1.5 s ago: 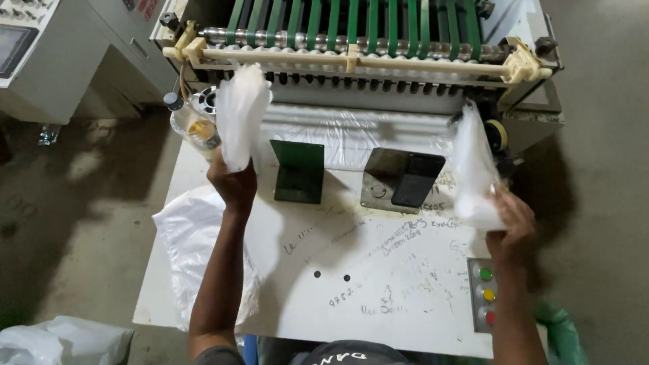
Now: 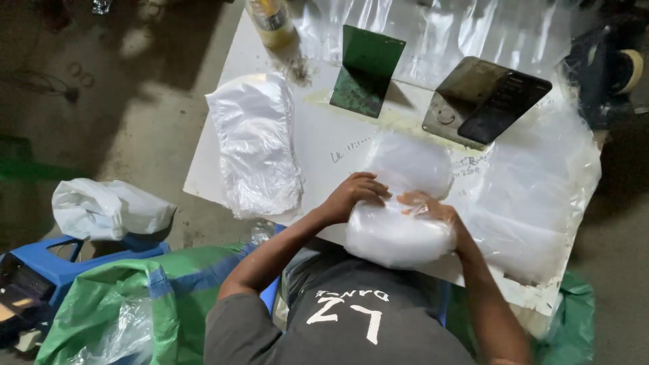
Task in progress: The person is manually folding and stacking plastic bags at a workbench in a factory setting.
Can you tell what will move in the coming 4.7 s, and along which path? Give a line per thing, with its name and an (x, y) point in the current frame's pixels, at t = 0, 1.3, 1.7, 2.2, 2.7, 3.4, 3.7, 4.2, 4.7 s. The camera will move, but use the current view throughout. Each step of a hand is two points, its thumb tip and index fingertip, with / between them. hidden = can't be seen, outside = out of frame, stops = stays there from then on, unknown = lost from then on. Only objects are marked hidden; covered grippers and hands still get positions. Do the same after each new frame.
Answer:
stack of clear plastic bags: (402, 203) (388, 213) (384, 223) (502, 213) (420, 219) (436, 208) (421, 202) (403, 177) (384, 200)
clear plastic wrapper bag: hidden hidden hidden (386, 187) (404, 194) (406, 215) (414, 200) (406, 183) (391, 203)
left hand: (383, 209)/(385, 207) (365, 192)/(359, 172) (265, 167)/(260, 173) (382, 172)/(410, 181) (366, 179)/(365, 180) (380, 203)/(376, 198) (380, 189)/(395, 177) (426, 245)/(423, 244) (376, 190)/(382, 166)
right hand: (442, 202)/(451, 185) (399, 223)/(400, 199) (406, 254)/(393, 209) (510, 231)/(519, 215) (426, 236)/(420, 220) (426, 212)/(431, 196) (420, 213)/(423, 195) (427, 189)/(421, 186) (407, 170)/(374, 169)

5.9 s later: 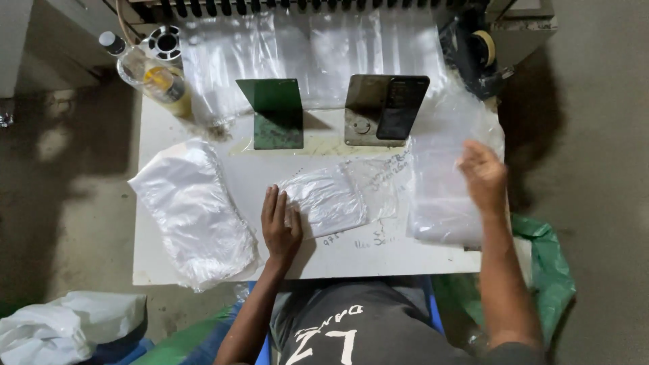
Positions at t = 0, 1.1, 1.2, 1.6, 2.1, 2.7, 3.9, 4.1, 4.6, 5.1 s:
stack of clear plastic bags: (324, 201) (324, 201) (324, 201) (324, 201) (324, 201) (324, 201) (336, 221) (334, 220) (340, 260) (352, 250)
stack of clear plastic bags: (448, 177) (414, 256) (395, 249) (361, 300) (351, 288) (314, 221) (315, 217) (313, 220) (319, 262) (332, 253)
clear plastic wrapper bag: (340, 200) (340, 200) (340, 200) (340, 200) (340, 200) (340, 200) (338, 223) (337, 227) (340, 264) (354, 255)
left hand: (295, 208)/(285, 192) (379, 272)/(392, 252) (368, 285)/(373, 275) (317, 278)/(318, 276) (338, 252)/(364, 260) (297, 223)/(291, 213) (316, 209)/(286, 184) (319, 215)/(274, 184) (275, 240)/(273, 235) (198, 241)/(201, 246)
right hand: (451, 163)/(463, 141) (454, 265)/(434, 246) (425, 263)/(435, 215) (374, 298)/(337, 290) (387, 294)/(357, 261) (348, 222)/(348, 208) (343, 201)/(340, 195) (337, 211)/(334, 199) (327, 191)/(341, 180) (359, 240)/(351, 220)

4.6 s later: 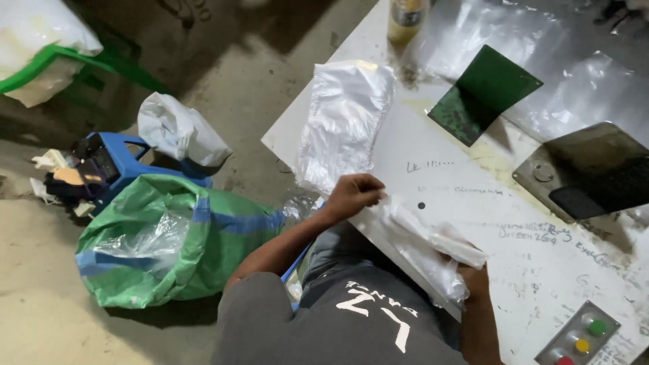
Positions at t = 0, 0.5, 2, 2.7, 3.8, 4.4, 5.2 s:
stack of clear plastic bags: (421, 255) (436, 257) (461, 253) (458, 241) (451, 214) (454, 215) (460, 221)
stack of clear plastic bags: (431, 243) (448, 246) (469, 249) (461, 237) (451, 210) (454, 213) (459, 219)
clear plastic wrapper bag: (424, 259) (438, 262) (468, 265) (465, 254) hidden hidden hidden
clear plastic wrapper bag: hidden hidden (471, 231) (465, 236) (454, 215) (461, 224) (469, 226)
left hand: (381, 193)/(383, 188) (331, 144)/(329, 150) (433, 200)/(429, 199) (436, 211)/(443, 197) (466, 269)/(469, 267) (482, 288)/(492, 277) (455, 218)/(474, 201)
right hand: (462, 195)/(482, 196) (449, 256)/(458, 235) (488, 269)/(490, 264) (476, 264)/(476, 239) (478, 237)/(470, 241) (543, 257)/(527, 244) (450, 215)/(490, 196)

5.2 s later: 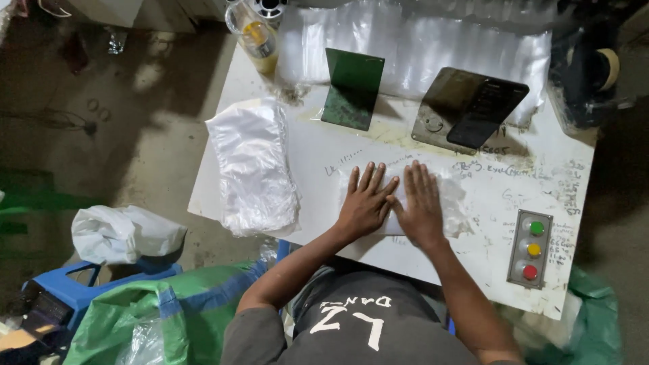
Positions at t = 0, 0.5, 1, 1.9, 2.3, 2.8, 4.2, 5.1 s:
stack of clear plastic bags: (393, 203) (393, 242) (388, 255) (390, 250) (364, 197) (337, 177) (407, 211) (473, 275)
stack of clear plastic bags: (393, 201) (393, 242) (388, 255) (390, 250) (364, 197) (337, 177) (407, 211) (473, 275)
clear plastic wrapper bag: (404, 203) (395, 235) (388, 252) (390, 250) (364, 197) (337, 177) (407, 211) (473, 275)
strip of clear tape: hidden hidden hidden hidden hidden (612, 106) (437, 238) hidden
left hand: (391, 202)/(398, 180) (390, 210)/(390, 199) (398, 222)/(391, 210) (391, 222)/(384, 211) (355, 210)/(354, 199) (332, 195)/(328, 185) (428, 244)/(429, 240) (457, 253)/(463, 229)
right hand: (383, 202)/(407, 170) (405, 221)/(411, 209) (407, 221)/(412, 211) (408, 222)/(412, 231) outside (631, 101)/(627, 113) (443, 238)/(457, 204) (491, 303)/(505, 288)

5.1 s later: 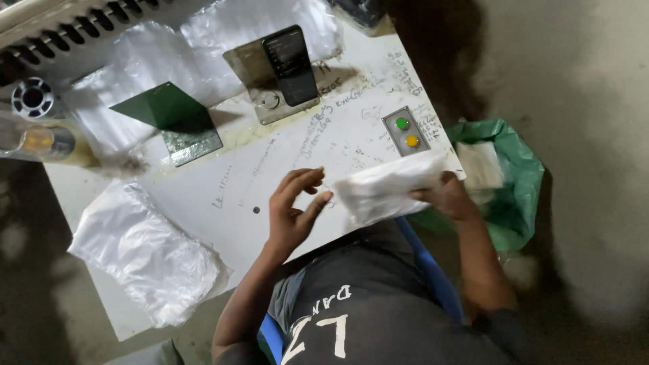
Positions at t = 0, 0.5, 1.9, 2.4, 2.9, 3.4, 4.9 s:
stack of clear plastic bags: (127, 86) (127, 86) (71, 134) (295, 187) (293, 165) (301, 178) (315, 187)
stack of clear plastic bags: (253, 30) (253, 30) (363, 35) (381, 98) stops
left hand: (333, 194)/(323, 171) (155, 164)/(156, 167) (113, 156)/(94, 163) (232, 173)/(251, 165) (262, 148)/(261, 156) (282, 205)/(283, 201) (179, 258)/(181, 261)
right hand: (416, 200)/(417, 180) (517, 157)/(521, 158) (400, 72)/(384, 63) (339, 119)/(306, 138) (292, 140)/(290, 141) (332, 186)/(320, 177) (327, 195)/(314, 179)

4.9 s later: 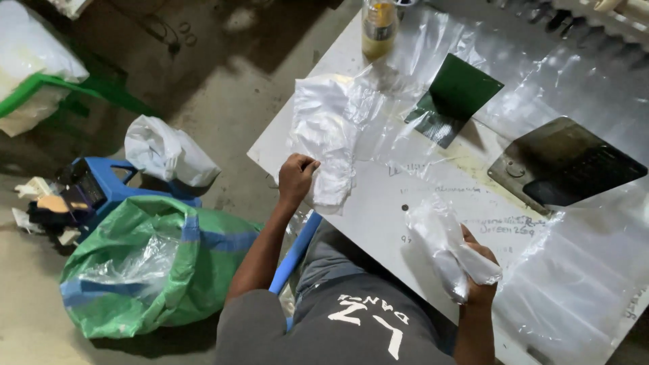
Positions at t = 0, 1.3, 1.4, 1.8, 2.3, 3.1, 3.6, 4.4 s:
stack of clear plastic bags: (448, 246) (478, 268) (496, 264) (451, 256) (522, 269) (468, 233) (454, 214) (427, 222)
clear plastic wrapper bag: hidden (444, 222) (436, 220) (427, 222) (454, 237) (462, 224) (455, 220) (434, 225)
left hand: (317, 162)/(315, 165) (405, 203)/(402, 205) (399, 201)/(395, 202) (400, 204)/(395, 201) (431, 225)/(427, 217) (428, 210)/(448, 201) (459, 266)/(459, 263) (414, 179)/(420, 155)
right hand: (454, 264)/(463, 246) (473, 280)/(486, 254) (491, 282)/(524, 254) (464, 269)/(482, 260) (480, 261)/(495, 247) (460, 243)/(467, 227) (475, 239)/(468, 237) (457, 235)/(467, 215)

